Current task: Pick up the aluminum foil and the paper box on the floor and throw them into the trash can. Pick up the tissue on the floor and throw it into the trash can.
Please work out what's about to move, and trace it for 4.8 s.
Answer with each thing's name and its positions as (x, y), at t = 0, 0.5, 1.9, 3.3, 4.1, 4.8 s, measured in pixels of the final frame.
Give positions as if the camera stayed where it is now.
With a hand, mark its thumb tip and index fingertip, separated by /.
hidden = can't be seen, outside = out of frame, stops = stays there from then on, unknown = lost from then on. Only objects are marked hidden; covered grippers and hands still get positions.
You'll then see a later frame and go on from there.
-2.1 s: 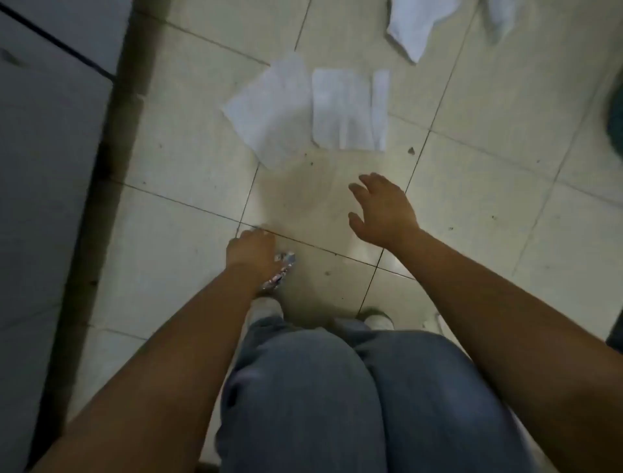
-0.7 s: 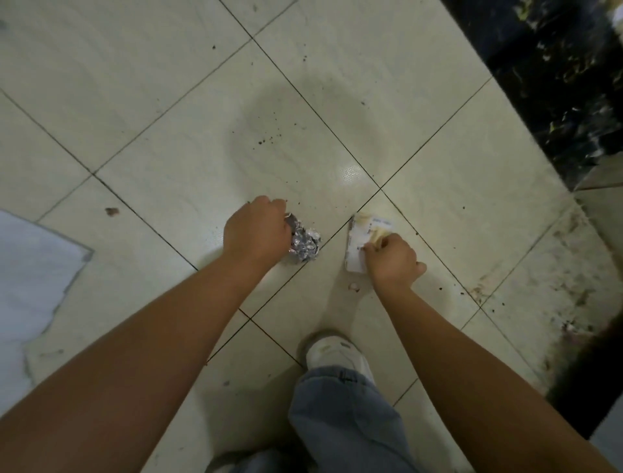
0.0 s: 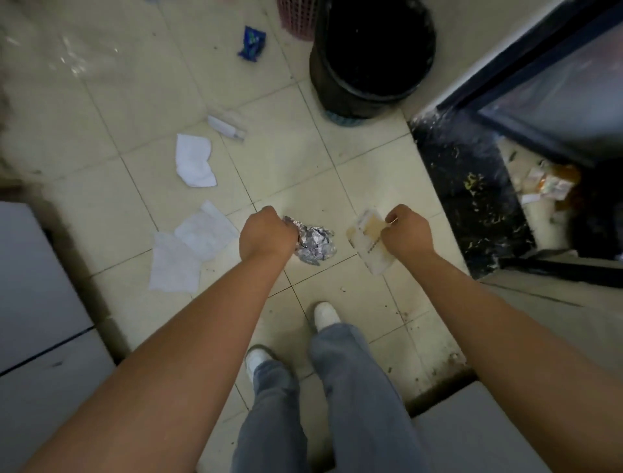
crumpled aluminum foil: (314, 244) outside hidden hidden outside hidden
small white and yellow paper box: (371, 240) (452, 35) hidden hidden outside hidden
flat white tissue: (175, 263) (175, 263) (175, 263) (168, 261) (274, 5) (341, 19)
flat white tissue: (206, 232) (206, 232) (206, 232) (210, 239) (337, 56) (363, 69)
left hand: (282, 216)/(276, 221) (380, 53)/(388, 37) (123, 250)/(93, 244) (156, 267)/(158, 269) outside/(272, 9) (351, 19)/(344, 20)
right hand: (393, 228)/(390, 219) (480, 31)/(472, 31) (169, 183)/(159, 160) (195, 219)/(203, 219) outside (404, 30)/(400, 43)

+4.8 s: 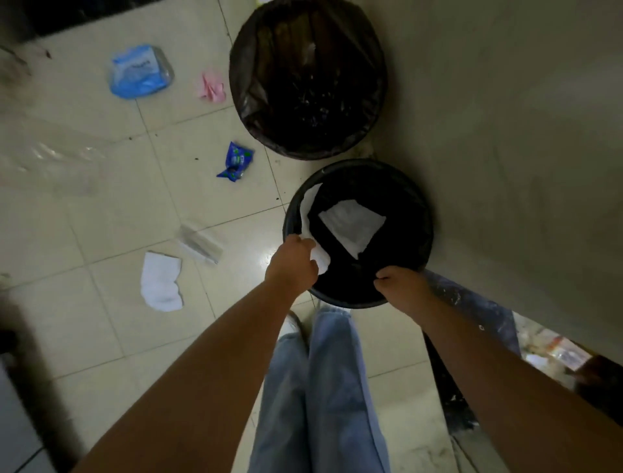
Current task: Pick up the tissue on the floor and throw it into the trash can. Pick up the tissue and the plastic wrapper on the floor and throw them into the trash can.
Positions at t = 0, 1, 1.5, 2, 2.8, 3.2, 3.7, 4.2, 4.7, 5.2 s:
flat white tissue: (311, 229) (320, 277) (318, 217) (296, 252) (299, 250) hidden hidden hidden hidden hidden
folded white tissue: (162, 281) (162, 281) (162, 281) (162, 281) (162, 281) (162, 281) (162, 281) (165, 278) (165, 264) (204, 267)
small clear plastic wrapper: (199, 244) (199, 244) (199, 244) (199, 244) (199, 244) (199, 244) (199, 244) (199, 235) (197, 247) (242, 296)
left hand: (312, 258)/(311, 239) (297, 257)/(298, 255) (283, 270)/(285, 246) (270, 283)/(286, 265) (229, 279)/(222, 243) (85, 339)/(72, 307) (130, 314)/(116, 299) (133, 299)/(139, 296) (135, 285)/(137, 284) (126, 298)/(139, 296)
right hand: (379, 281)/(377, 275) (380, 280)/(377, 277) (366, 268)/(372, 246) (324, 294)/(335, 270) (299, 278)/(315, 242) (129, 318)/(148, 282) (162, 280)/(179, 259) (197, 264)/(212, 244) (206, 268)/(211, 267) (250, 337)/(249, 347)

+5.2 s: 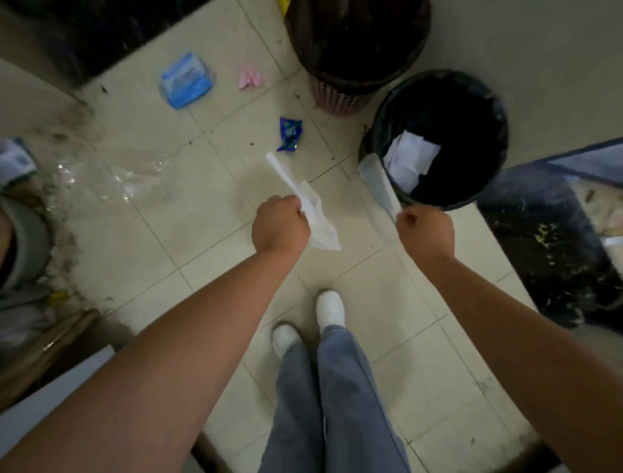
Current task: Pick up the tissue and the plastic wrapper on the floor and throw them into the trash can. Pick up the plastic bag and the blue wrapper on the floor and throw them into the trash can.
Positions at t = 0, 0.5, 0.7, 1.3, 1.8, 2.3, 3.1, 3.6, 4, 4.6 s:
folded white tissue: (311, 208) (410, 141) stops
small clear plastic wrapper: (380, 190) (481, 145) (465, 140) hidden hidden hidden hidden hidden hidden hidden
large clear plastic bag: (122, 178) (122, 178) (122, 178) (122, 178) (122, 178) (122, 178) (173, 131) (174, 103) (318, 70) outside
small dark blue wrapper: (289, 134) (289, 134) (289, 134) (289, 134) (289, 134) (289, 134) (288, 139) (284, 136) (428, 139) outside
left hand: (295, 207)/(297, 210) (437, 127)/(425, 128) (429, 144)/(417, 138) (274, 94)/(257, 63) (100, 125)/(88, 103) (163, 176)/(151, 164) (227, 146)/(228, 144) (221, 130)/(224, 123) (329, 81)/(338, 98) (577, 112)/(578, 117)
right hand: (404, 214)/(401, 227) (501, 162)/(491, 173) (467, 159)/(465, 166) (331, 71)/(339, 50) (139, 118)/(150, 90) (187, 160)/(196, 143) (280, 152)/(291, 138) (277, 148)/(288, 139) (403, 154)/(432, 147) (605, 171)/outside

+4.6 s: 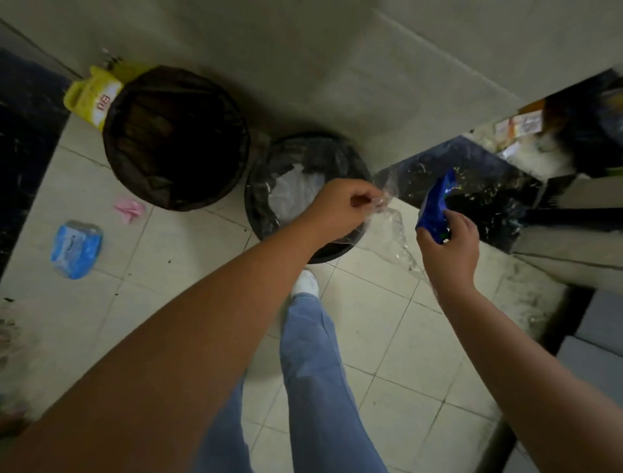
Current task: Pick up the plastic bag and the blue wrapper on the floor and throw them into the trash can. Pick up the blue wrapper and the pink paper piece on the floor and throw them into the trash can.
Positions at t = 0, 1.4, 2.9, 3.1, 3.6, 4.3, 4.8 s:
large clear plastic bag: (387, 226) hidden hidden hidden (324, 212) (324, 212) hidden
light blue and white packet: (77, 249) (77, 249) (61, 248) (28, 240) (22, 154) (295, 178) hidden
pink paper piece: (129, 209) (129, 209) (127, 222) (93, 225) (130, 171) hidden hidden
left hand: (369, 206)/(376, 198) (173, 229)/(173, 195) (56, 278)/(58, 272) (24, 292)/(21, 280) outside/(6, 178) (255, 215)/(264, 203) (413, 254)/(451, 213)
right hand: (420, 226)/(440, 206) (260, 211)/(265, 185) (112, 223)/(113, 215) (69, 221)/(82, 219) (105, 174)/(119, 161) (315, 230)/(317, 232) (436, 284)/(477, 262)

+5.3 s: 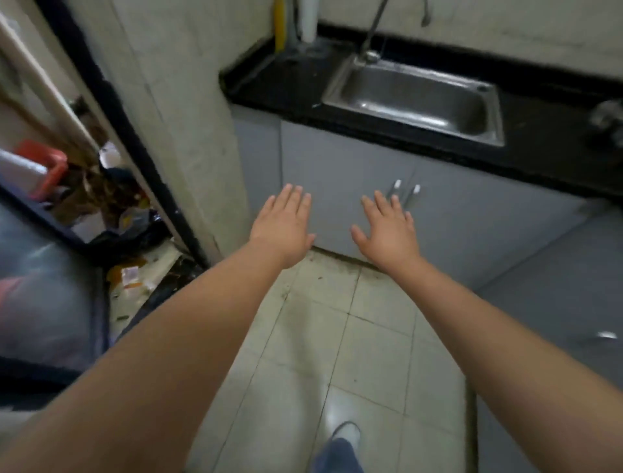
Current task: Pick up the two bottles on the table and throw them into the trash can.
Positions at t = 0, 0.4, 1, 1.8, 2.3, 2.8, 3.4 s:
clear bottle with purple cap: hidden (622, 117) (622, 117) outside outside outside outside
left hand: (315, 226)/(305, 182) outside outside outside outside outside outside
right hand: (352, 224)/(362, 192) outside outside outside outside outside unknown

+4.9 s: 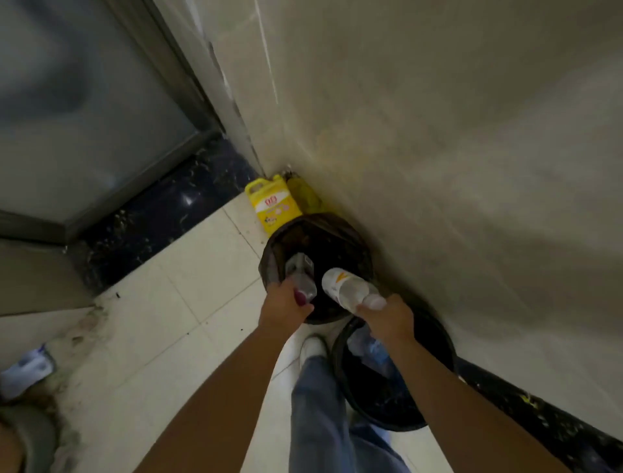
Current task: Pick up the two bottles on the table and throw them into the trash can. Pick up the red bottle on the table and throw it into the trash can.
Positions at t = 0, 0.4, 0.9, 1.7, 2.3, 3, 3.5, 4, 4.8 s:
white-labeled bottle with white cap: (350, 291) (330, 295) (330, 295) (330, 295) (330, 295) (330, 295) (330, 295) (330, 295) hidden
left hand: (312, 307)/(295, 290) (296, 310)/(291, 296) (204, 364)/(188, 324) unknown
right hand: (352, 307)/(380, 309) (324, 313)/(334, 310) (260, 361)/(260, 304) unknown

